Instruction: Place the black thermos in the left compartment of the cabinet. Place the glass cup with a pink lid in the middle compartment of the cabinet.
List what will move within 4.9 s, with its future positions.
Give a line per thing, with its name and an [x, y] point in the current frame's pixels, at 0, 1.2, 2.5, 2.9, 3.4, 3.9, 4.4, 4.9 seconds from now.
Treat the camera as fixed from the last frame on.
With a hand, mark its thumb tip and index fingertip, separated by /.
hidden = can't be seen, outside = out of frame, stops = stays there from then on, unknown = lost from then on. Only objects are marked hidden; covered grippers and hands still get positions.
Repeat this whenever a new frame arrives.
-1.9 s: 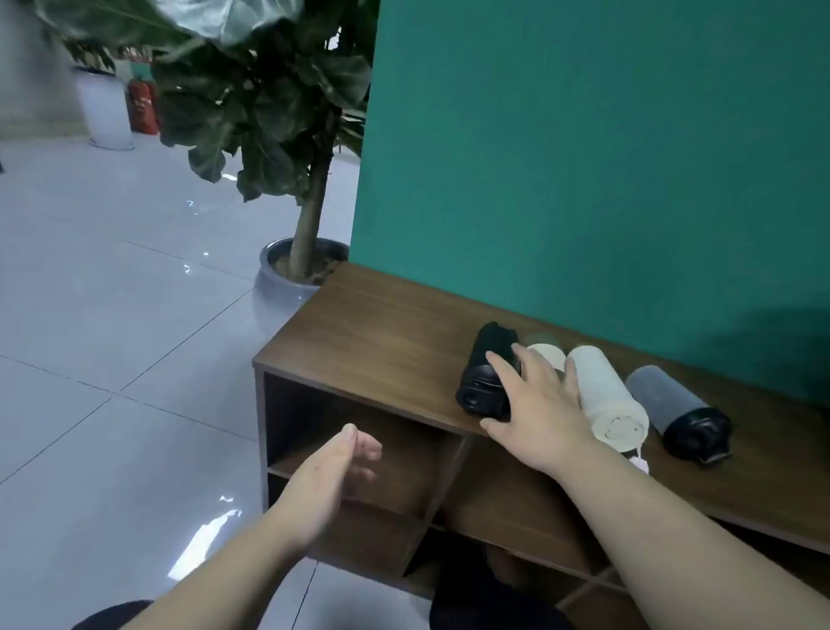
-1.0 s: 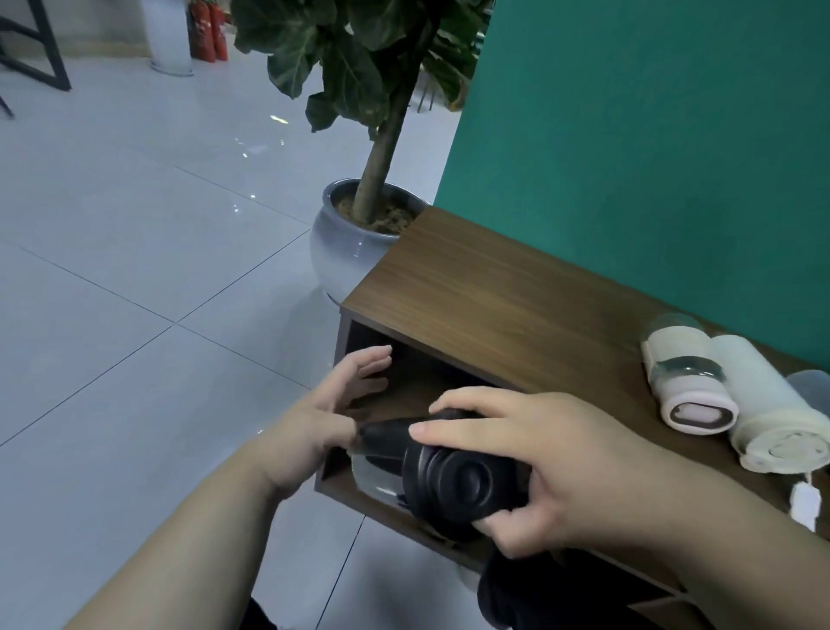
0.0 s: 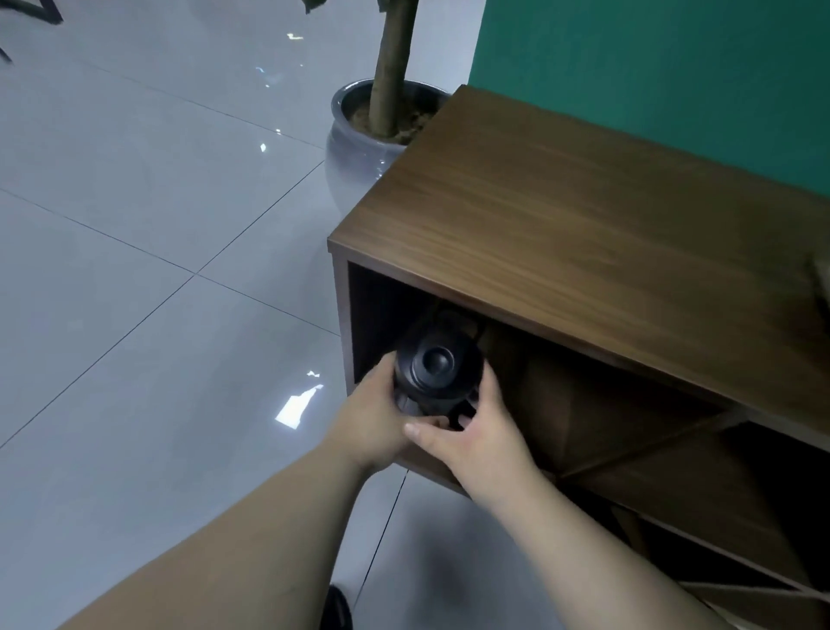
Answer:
black shaker bottle: [437, 374] [418, 358] stops
glass cup with pink lid: outside outside outside outside outside [693, 515] [556, 461] [543, 405]
left hand: [450, 422]/[429, 363] [390, 400]/[390, 370] [482, 441]/[468, 441] [612, 469]/[615, 467] [549, 423]/[565, 428] [581, 561]/[556, 350] [548, 532]/[552, 428] [539, 461]/[531, 381]
right hand: [399, 439]/[464, 352] [421, 399]/[441, 361] [533, 469]/[534, 439] outside outside [756, 507]/[741, 403] [536, 497]/[571, 371] [521, 435]/[550, 375]

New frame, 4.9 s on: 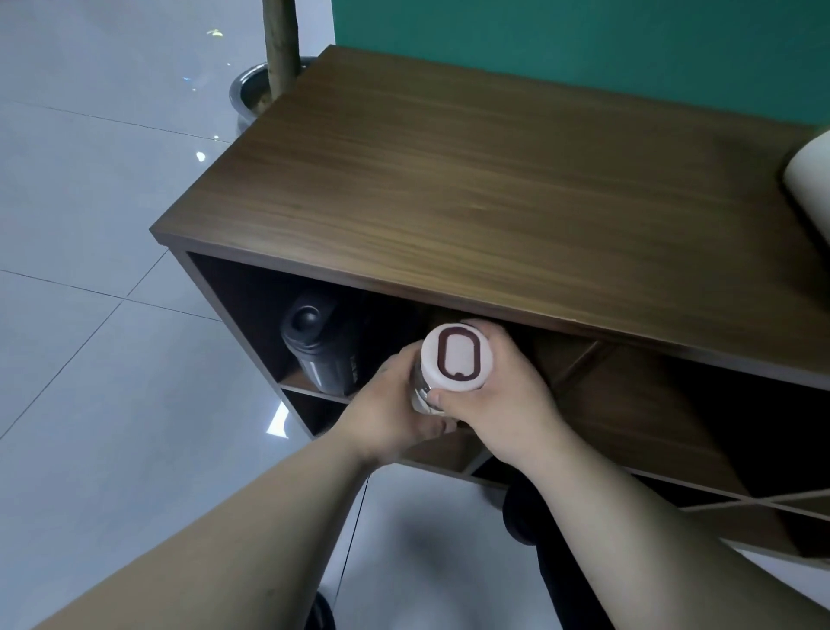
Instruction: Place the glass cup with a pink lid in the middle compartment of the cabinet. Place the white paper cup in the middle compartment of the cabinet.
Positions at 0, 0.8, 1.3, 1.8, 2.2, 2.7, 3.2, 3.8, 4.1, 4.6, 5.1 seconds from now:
white coffee cup with strap: [813, 184] [813, 184] [813, 184] [813, 184] [813, 184] [813, 184] outside [756, 508] [628, 449] [601, 409] [602, 406]
left hand: [459, 426]/[444, 347] [437, 415]/[415, 380] [434, 411]/[416, 376] [427, 429]/[415, 366] [461, 456]/[443, 429] [633, 485]/[644, 453] [646, 454]/[690, 447] outside/[670, 447] [648, 533]/[624, 452] [625, 468]/[607, 423] [610, 450]/[574, 405]
right hand: [425, 403]/[440, 336] [425, 382]/[442, 333] [427, 380]/[451, 331] [432, 389]/[468, 329] [524, 439]/[549, 341] outside outside outside [707, 546]/[749, 380] [626, 455]/[665, 381] [620, 435]/[662, 377]

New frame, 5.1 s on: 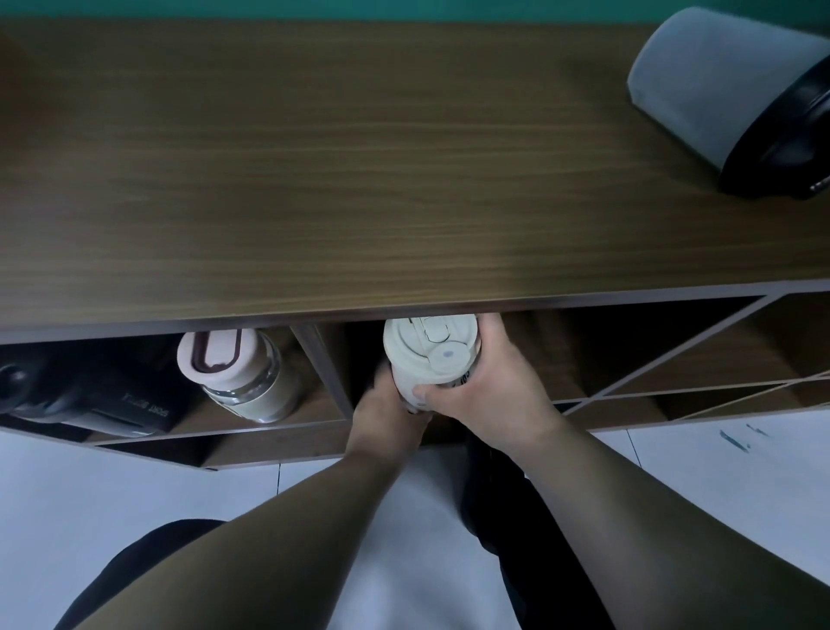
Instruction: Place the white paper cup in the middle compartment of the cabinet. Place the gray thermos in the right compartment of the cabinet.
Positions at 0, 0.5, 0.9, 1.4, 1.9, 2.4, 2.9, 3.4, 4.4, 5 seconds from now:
gray translucent shaker with black lid: [739, 104] [739, 104] [739, 104] [739, 104] [739, 104] [703, 127] [600, 461] [563, 381] [544, 370] [547, 367]
left hand: [445, 400]/[412, 364] [428, 403]/[400, 366] [436, 424]/[403, 363] [435, 436]/[427, 410] [518, 444]/[535, 424] [500, 439]/[519, 437] [559, 556]/[527, 394] [576, 454]/[529, 370] [531, 399]/[517, 359] [532, 391]/[521, 355]
right hand: [412, 394]/[445, 323] [412, 391]/[452, 324] [424, 400]/[463, 312] [596, 389]/[574, 361] outside [752, 122]/outside [669, 555]/[647, 397] [553, 421]/[633, 317] [537, 390]/[565, 316] [537, 386]/[565, 318]

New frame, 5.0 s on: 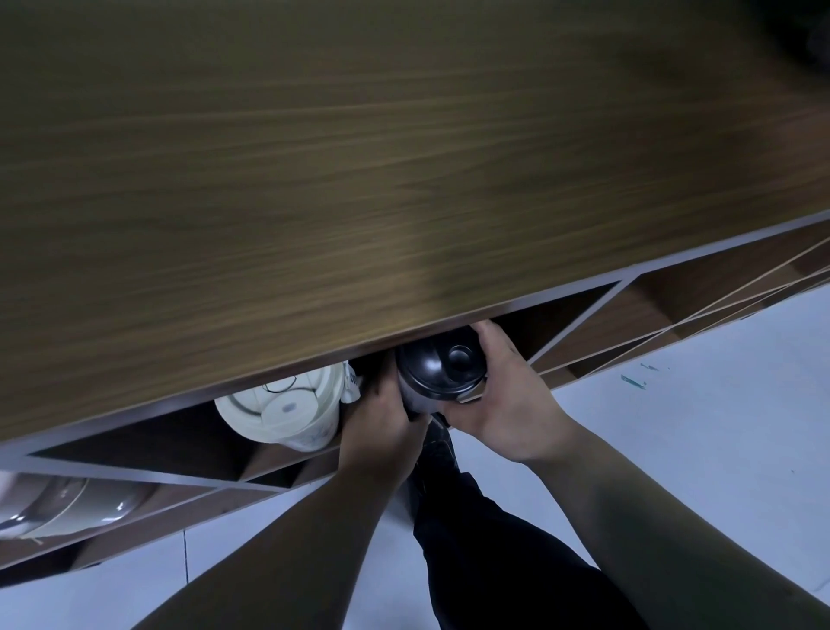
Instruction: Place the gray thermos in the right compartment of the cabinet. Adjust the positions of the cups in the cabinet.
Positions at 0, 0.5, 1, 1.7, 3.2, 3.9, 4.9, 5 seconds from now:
glass cup with pink lid: [54, 504] [54, 504] [54, 504] [54, 504] [54, 504] [4, 486] outside outside
white coffee cup with strap: [287, 408] [287, 408] [287, 408] [287, 404] [307, 391] stops
left hand: [428, 401]/[412, 361] [430, 402]/[408, 360] [426, 464]/[379, 369] [293, 512]/[210, 398] outside outside outside outside
right hand: [423, 404]/[444, 318] [425, 401]/[442, 319] [462, 435]/[514, 311] [248, 503]/[359, 342] outside/[0, 570] outside outside outside

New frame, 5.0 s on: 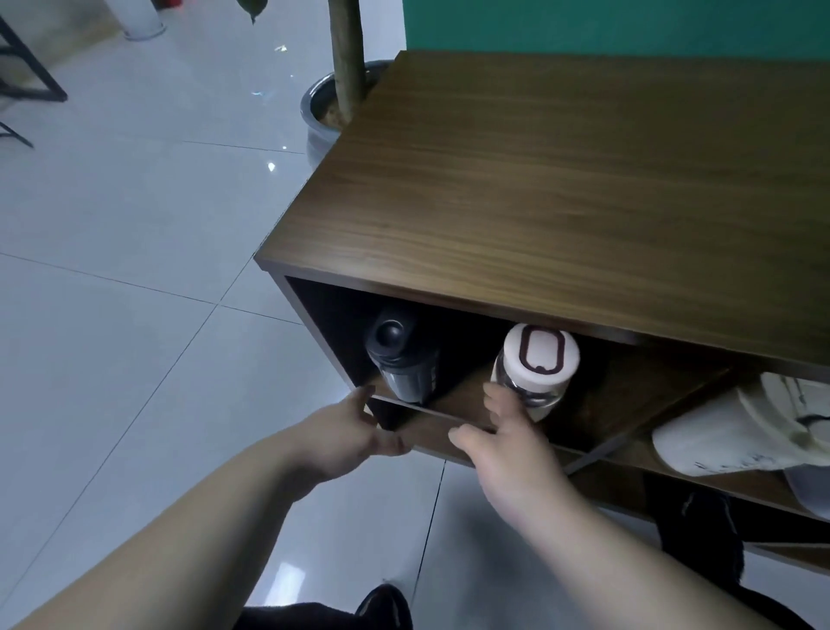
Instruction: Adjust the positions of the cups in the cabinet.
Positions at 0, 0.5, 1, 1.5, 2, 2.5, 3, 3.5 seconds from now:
left hand: [407, 451]/[390, 393] [401, 432]/[397, 373] [401, 420]/[398, 343] [397, 425]/[398, 383] [517, 441]/[489, 337] [522, 447]/[533, 337] [530, 454]/[529, 357] [519, 438]/[499, 363]
right hand: [448, 430]/[472, 386] [423, 413]/[445, 377] [389, 372]/[436, 319] [390, 383]/[443, 336] [547, 419]/[584, 361] [548, 417]/[542, 353] [547, 412]/[532, 355] [542, 397]/[582, 347]

